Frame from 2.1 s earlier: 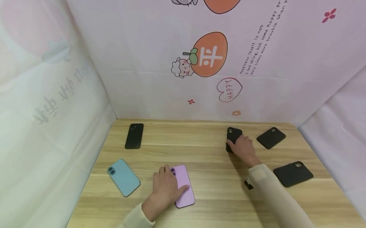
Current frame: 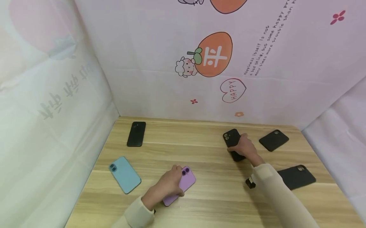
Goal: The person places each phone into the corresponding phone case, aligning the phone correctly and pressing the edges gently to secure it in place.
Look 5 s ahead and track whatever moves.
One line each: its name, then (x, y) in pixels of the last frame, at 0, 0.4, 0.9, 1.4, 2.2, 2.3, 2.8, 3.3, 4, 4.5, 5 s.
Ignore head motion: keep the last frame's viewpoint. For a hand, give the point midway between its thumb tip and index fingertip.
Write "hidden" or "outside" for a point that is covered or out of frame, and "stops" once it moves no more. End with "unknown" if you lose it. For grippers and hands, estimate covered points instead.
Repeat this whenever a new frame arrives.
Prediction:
pink smartphone: (179, 186) (178, 186) (177, 179) (178, 174) (184, 171) (184, 171) (185, 172) (186, 172) (186, 174) (186, 173) (188, 177)
black phone case: (235, 145) (234, 145) (234, 143) (231, 140) (215, 146) (212, 148) (200, 154) (190, 160) (186, 163) (185, 165) (188, 168)
left hand: (186, 183) (186, 181) (185, 171) (184, 163) (189, 161) (190, 161) (192, 158) (191, 155) (191, 157) (191, 157) (195, 160)
right hand: (240, 144) (239, 142) (240, 143) (232, 140) (217, 142) (215, 143) (203, 149) (193, 155) (190, 158) (199, 153) (201, 145)

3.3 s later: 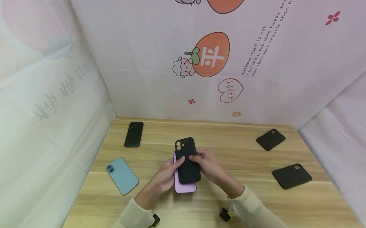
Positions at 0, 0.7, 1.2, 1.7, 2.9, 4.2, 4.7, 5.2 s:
black phone case: (188, 160) (184, 164) (183, 165) (185, 168) (186, 172) (187, 175) (187, 178) (188, 179)
left hand: (189, 155) (188, 157) (188, 157) (193, 160) (194, 162) (195, 164) (197, 167) (198, 168)
right hand: (190, 155) (188, 159) (197, 154) (198, 145) (193, 151) (193, 154) (189, 155) (191, 156)

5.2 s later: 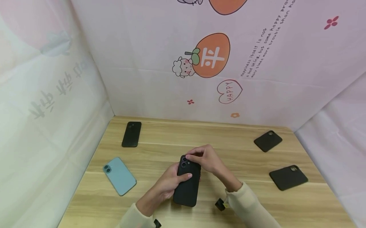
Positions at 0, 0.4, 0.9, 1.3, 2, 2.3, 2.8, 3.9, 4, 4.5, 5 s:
black phone case: (187, 180) (186, 178) (186, 177) (186, 178) (187, 175) (188, 172) (186, 170) (187, 165) (186, 164) (184, 162) (187, 170)
left hand: (197, 169) (195, 166) (193, 166) (194, 167) (192, 164) (191, 163) (188, 161) (186, 159) (185, 158) (182, 155) (183, 159)
right hand: (189, 157) (191, 155) (194, 156) (195, 157) (197, 154) (197, 152) (196, 154) (196, 157) (196, 158) (193, 163) (197, 169)

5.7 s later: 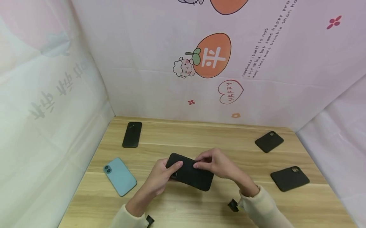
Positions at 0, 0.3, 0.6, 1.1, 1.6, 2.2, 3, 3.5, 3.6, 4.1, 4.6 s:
black phone case: (190, 172) (187, 165) (185, 162) (185, 160) (185, 161) (185, 161) (183, 159) stops
left hand: (188, 163) (184, 157) (181, 155) (180, 154) (180, 154) (180, 154) (178, 153) stops
right hand: (197, 166) (199, 158) (201, 154) (204, 153) (205, 153) (205, 154) (201, 159) (198, 165) (198, 166) (199, 168) (200, 168)

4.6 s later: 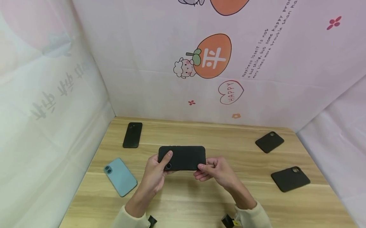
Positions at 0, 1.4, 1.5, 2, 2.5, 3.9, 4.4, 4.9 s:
black phone case: (182, 158) (182, 157) (182, 157) (183, 160) (188, 168) (201, 163) stops
left hand: (176, 151) (177, 151) (177, 151) (179, 153) (187, 161) (197, 164) stops
right hand: (200, 169) (201, 166) (201, 166) (201, 165) (200, 167) (208, 165) stops

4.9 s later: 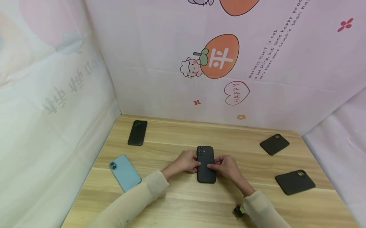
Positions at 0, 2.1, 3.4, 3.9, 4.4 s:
left hand: (203, 165) (120, 168) (131, 165) stops
right hand: (215, 166) (306, 186) unknown

